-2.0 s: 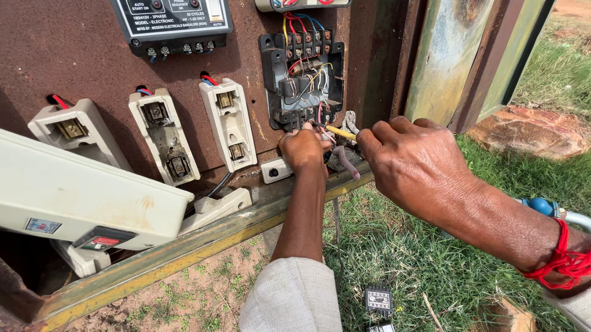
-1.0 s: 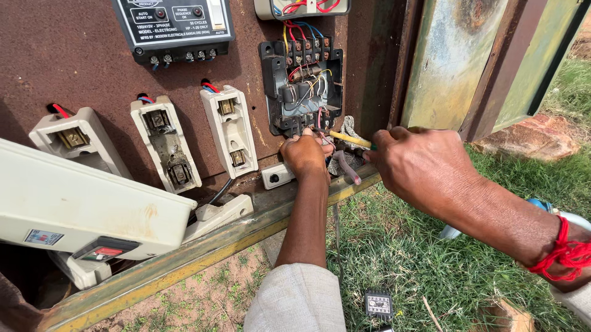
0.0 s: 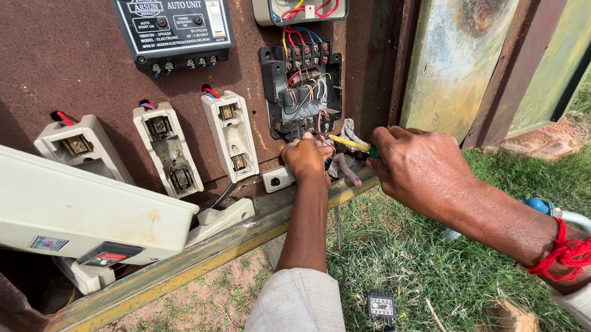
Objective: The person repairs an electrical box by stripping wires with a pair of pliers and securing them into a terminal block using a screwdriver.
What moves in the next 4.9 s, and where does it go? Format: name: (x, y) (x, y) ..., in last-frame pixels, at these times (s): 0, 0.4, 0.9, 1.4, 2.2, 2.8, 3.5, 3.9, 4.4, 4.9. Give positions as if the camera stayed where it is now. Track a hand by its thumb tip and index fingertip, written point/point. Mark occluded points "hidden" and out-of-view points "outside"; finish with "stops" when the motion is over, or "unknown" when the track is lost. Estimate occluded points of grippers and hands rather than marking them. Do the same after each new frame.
screwdriver with green handle and yellow shaft: (368, 149) (367, 150) (368, 151) (371, 152) (372, 151) (368, 152) (364, 138) (372, 146) (385, 140) hidden
left hand: (307, 136)/(313, 137) (308, 141)/(311, 139) (310, 136)/(316, 139) (310, 135)/(316, 138) (310, 136)/(316, 138) (308, 135)/(315, 136) (315, 141)/(322, 136) (374, 168)/(362, 131) (383, 145)/(364, 144) (372, 162)/(364, 151)
right hand: (373, 165)/(385, 147) (374, 162)/(386, 153) (373, 161)/(386, 147) (369, 163)/(387, 142) (374, 153)/(391, 152) (370, 154)/(387, 152) (373, 154)/(392, 140) (374, 153)/(386, 145) (388, 154)/(402, 167) (445, 115)/(414, 157)

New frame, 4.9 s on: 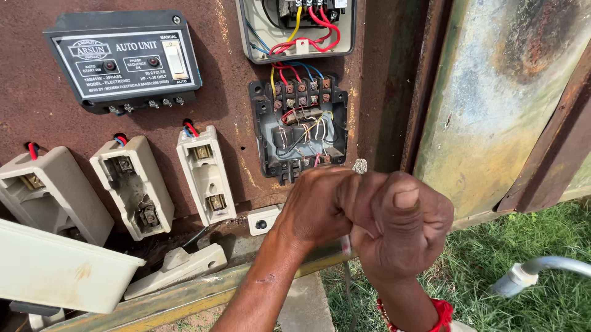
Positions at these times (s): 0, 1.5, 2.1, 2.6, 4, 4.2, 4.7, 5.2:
screwdriver with green handle and yellow shaft: hidden (392, 277) (365, 245) (367, 243) hidden (391, 265) hidden hidden
left hand: (359, 213)/(350, 198) (380, 228)/(363, 216) (377, 216)/(364, 220) (376, 223)/(367, 222) (382, 229)/(372, 208) (382, 227)/(371, 206) (378, 242)/(366, 223) (373, 236)/(372, 223)
right hand: (404, 196)/(380, 232) (423, 263)/(402, 276) (440, 265)/(408, 268) (465, 266)/(421, 263) (451, 245)/(403, 260) (360, 278)/(379, 274) (427, 243)/(388, 259) (433, 255)/(395, 274)

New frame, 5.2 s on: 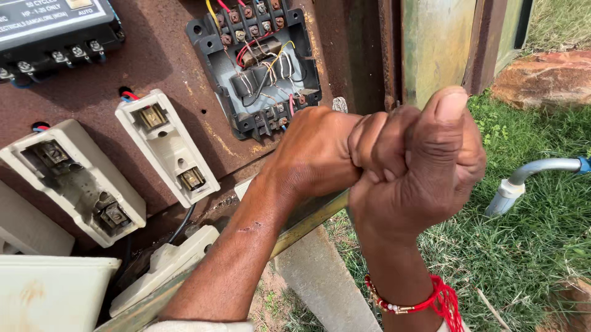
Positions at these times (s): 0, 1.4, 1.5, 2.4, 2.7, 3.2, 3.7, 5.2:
screwdriver with green handle and yellow shaft: hidden (377, 147) (375, 145) (373, 135) (359, 133) (347, 120) (339, 122) (347, 119)
yellow wire: hidden hidden hidden (300, 143) (300, 137) (302, 133) (301, 129) (298, 127)
left hand: (370, 160)/(365, 147) (339, 146)/(301, 124) (336, 149)/(300, 123) (299, 156)/(298, 147) (308, 159)/(293, 137) (306, 152)/(291, 132) (314, 150)/(303, 152) (316, 151)/(304, 154)
right hand: (459, 111)/(413, 169) (389, 166)/(393, 143) (389, 165)/(392, 142) (391, 151)/(387, 133) (370, 135)/(392, 151) (361, 125)/(399, 130) (364, 139)/(386, 122) (373, 132)/(380, 124)

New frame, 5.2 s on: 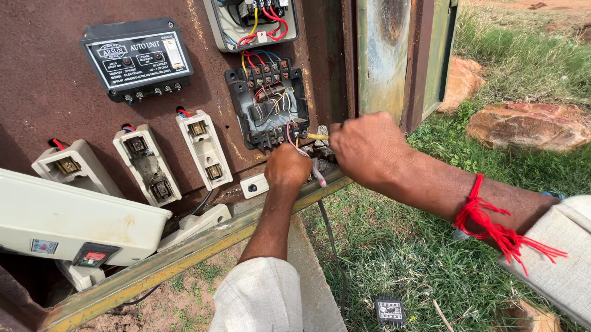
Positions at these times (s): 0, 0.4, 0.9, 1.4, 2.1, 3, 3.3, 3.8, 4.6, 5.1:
screwdriver with green handle and yellow shaft: (328, 137) (335, 141) (340, 141) (332, 140) (331, 139) (357, 171) (323, 189) (315, 188) (303, 188) (303, 188)
pliers with pink handles: (321, 162) (321, 162) (321, 162) (321, 162) (321, 162) (321, 162) (321, 162) (321, 162) (325, 163) (344, 163)
yellow wire: (296, 142) (299, 144) (300, 143) (299, 142) (299, 145) (296, 172) (299, 178) (298, 176) (297, 174) (300, 170)
left hand: (309, 161)/(301, 164) (311, 162)/(300, 160) (305, 157)/(301, 158) (306, 159)/(302, 160) (312, 162)/(301, 164) (289, 171)/(288, 168) (290, 160)/(291, 154) (284, 160)/(287, 158) (295, 164)/(297, 158) (296, 162)/(299, 158)
right hand: (344, 147)/(350, 142) (346, 152)/(356, 149) (340, 150)/(354, 148) (335, 146)/(351, 149) (349, 151)/(352, 144) (359, 181)/(369, 170) (326, 196)/(330, 188) (287, 198)/(294, 192) (343, 182)/(344, 169) (387, 169)/(384, 154)

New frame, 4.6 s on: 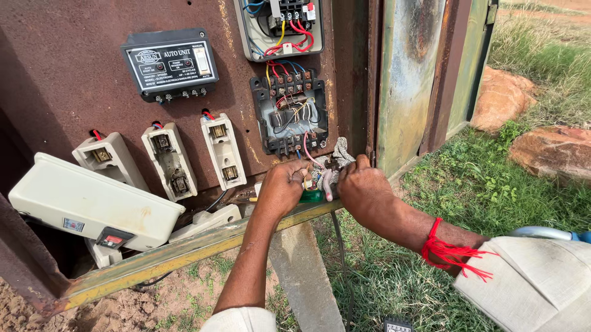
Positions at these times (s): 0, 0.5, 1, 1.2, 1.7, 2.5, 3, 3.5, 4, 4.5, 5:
pliers with pink handles: (333, 172) (350, 175) (405, 224) (390, 250) (393, 253) (385, 221) (409, 230) (412, 236) (412, 254) (407, 235) (383, 210)
yellow wire: (307, 180) (311, 176) (325, 160) (328, 141) (364, 176) (336, 181) (336, 188) (339, 189) (339, 189) (337, 185) (336, 183)
left hand: (305, 170)/(309, 164) (307, 168)/(311, 164) (326, 168)/(325, 163) (330, 145)/(329, 141) (359, 188)/(361, 178) (354, 204)/(367, 185) (355, 211)/(367, 198) (359, 217)/(370, 209) (356, 217)/(369, 208) (355, 205)/(367, 192) (355, 197)/(364, 185)
right hand: (353, 193)/(355, 179) (396, 185)/(395, 170) (392, 234)/(373, 229) (377, 245)/(369, 254) (381, 273)/(367, 261) (391, 258)/(396, 212) (413, 265)/(413, 227) (433, 261)/(423, 221) (419, 283)/(402, 276) (421, 274)/(410, 257) (388, 243)/(396, 200)

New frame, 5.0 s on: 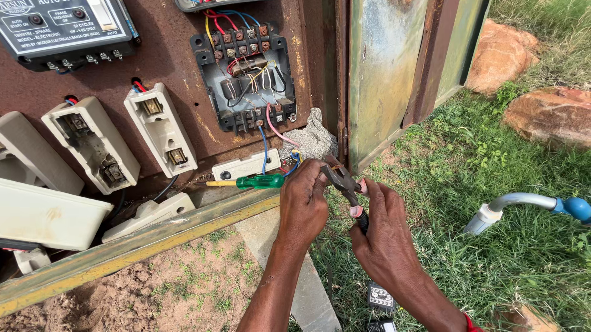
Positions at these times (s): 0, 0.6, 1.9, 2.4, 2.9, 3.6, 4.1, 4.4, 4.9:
pliers with pink handles: (351, 195) (348, 189) (386, 235) (378, 243) (365, 203) (353, 212) (350, 208) (350, 205) (348, 202)
left hand: (321, 177)/(331, 164) (320, 175)/(332, 166) (325, 180)/(332, 164) (329, 201)/(341, 181) (333, 179)/(341, 168) (327, 196)/(336, 182) (325, 202)/(334, 187) (325, 188)/(325, 188) (324, 187)/(322, 189)
right hand: (359, 228)/(369, 180) (357, 220)/(368, 176) (383, 234)/(374, 246) (374, 261)/(357, 243) (361, 242)/(369, 195) (346, 245)/(344, 231) (347, 255)/(347, 231) (353, 228)/(358, 199) (351, 220)/(356, 195)

